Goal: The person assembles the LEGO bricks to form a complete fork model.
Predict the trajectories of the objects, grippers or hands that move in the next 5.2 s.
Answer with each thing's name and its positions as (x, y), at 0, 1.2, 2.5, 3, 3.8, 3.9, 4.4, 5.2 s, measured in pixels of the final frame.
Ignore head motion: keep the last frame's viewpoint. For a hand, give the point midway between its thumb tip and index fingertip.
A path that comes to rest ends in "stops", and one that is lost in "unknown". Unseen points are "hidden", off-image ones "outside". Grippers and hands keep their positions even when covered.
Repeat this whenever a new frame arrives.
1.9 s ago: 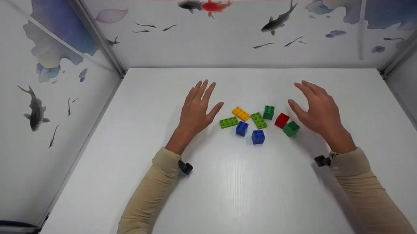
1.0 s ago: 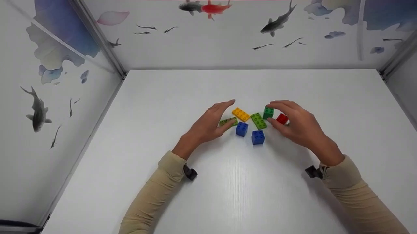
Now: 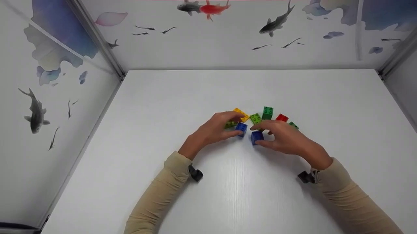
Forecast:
blue square brick: (257, 138) (255, 128) (245, 124) stops
right hand: (257, 138) (256, 129) (246, 125) stops

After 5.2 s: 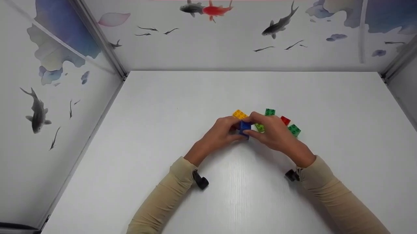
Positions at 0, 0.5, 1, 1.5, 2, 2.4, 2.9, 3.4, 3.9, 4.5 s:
blue square brick: (245, 135) (244, 135) (245, 136) (245, 134) (244, 134) (244, 134) (246, 135) (239, 122) (227, 112) (220, 114)
blue square brick: (246, 127) (245, 127) (246, 127) (245, 127) (245, 127) (245, 127) (247, 127) (239, 113) (226, 105) (219, 106)
left hand: (249, 131) (250, 133) (250, 132) (250, 132) (250, 133) (250, 133) (250, 132) (243, 119) (231, 110) (222, 111)
right hand: (248, 129) (248, 130) (249, 131) (248, 128) (249, 128) (249, 128) (250, 126) (257, 122) (260, 127) (261, 128)

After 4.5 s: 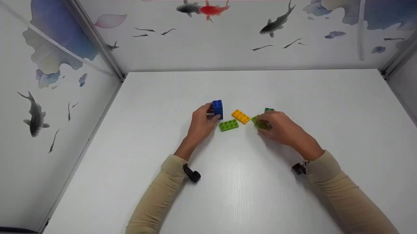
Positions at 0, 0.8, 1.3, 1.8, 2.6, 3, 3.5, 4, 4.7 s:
lime green flat plate: (229, 125) (229, 125) (229, 125) (229, 125) (231, 130) (233, 136) stops
lime green flat plate: (259, 123) (259, 123) (258, 125) (256, 134) (255, 135) (254, 136) (252, 138) stops
left hand: (221, 111) (219, 119) (223, 124) (228, 127) (229, 133) (229, 137) stops
right hand: (260, 127) (261, 129) (261, 132) (262, 138) (262, 138) (260, 138) (258, 141) stops

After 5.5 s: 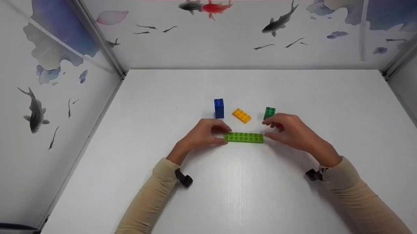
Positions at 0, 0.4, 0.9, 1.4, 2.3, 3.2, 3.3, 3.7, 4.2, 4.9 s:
dark green square brick: (295, 127) (295, 127) (295, 127) (292, 132) (279, 129) (265, 135) (263, 134) (262, 134) stops
right hand: (267, 132) (279, 124) (289, 127) (290, 130) (278, 130) (265, 135) (264, 135) (263, 136) stops

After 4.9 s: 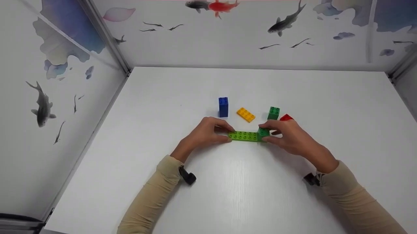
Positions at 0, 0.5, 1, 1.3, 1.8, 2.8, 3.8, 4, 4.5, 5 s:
red square brick: (287, 118) (287, 118) (287, 118) (287, 118) (287, 118) (285, 121) (267, 117) (260, 120) (249, 127) (250, 131)
right hand: (264, 136) (263, 136) (263, 136) (263, 135) (264, 131) (288, 121) (270, 118) (264, 122) (253, 129) (252, 133)

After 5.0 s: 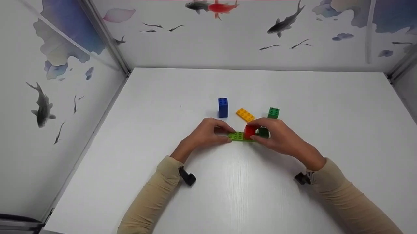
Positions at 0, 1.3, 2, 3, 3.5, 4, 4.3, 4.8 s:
right hand: (252, 134) (250, 135) (251, 135) (252, 133) (273, 113) (276, 114) stops

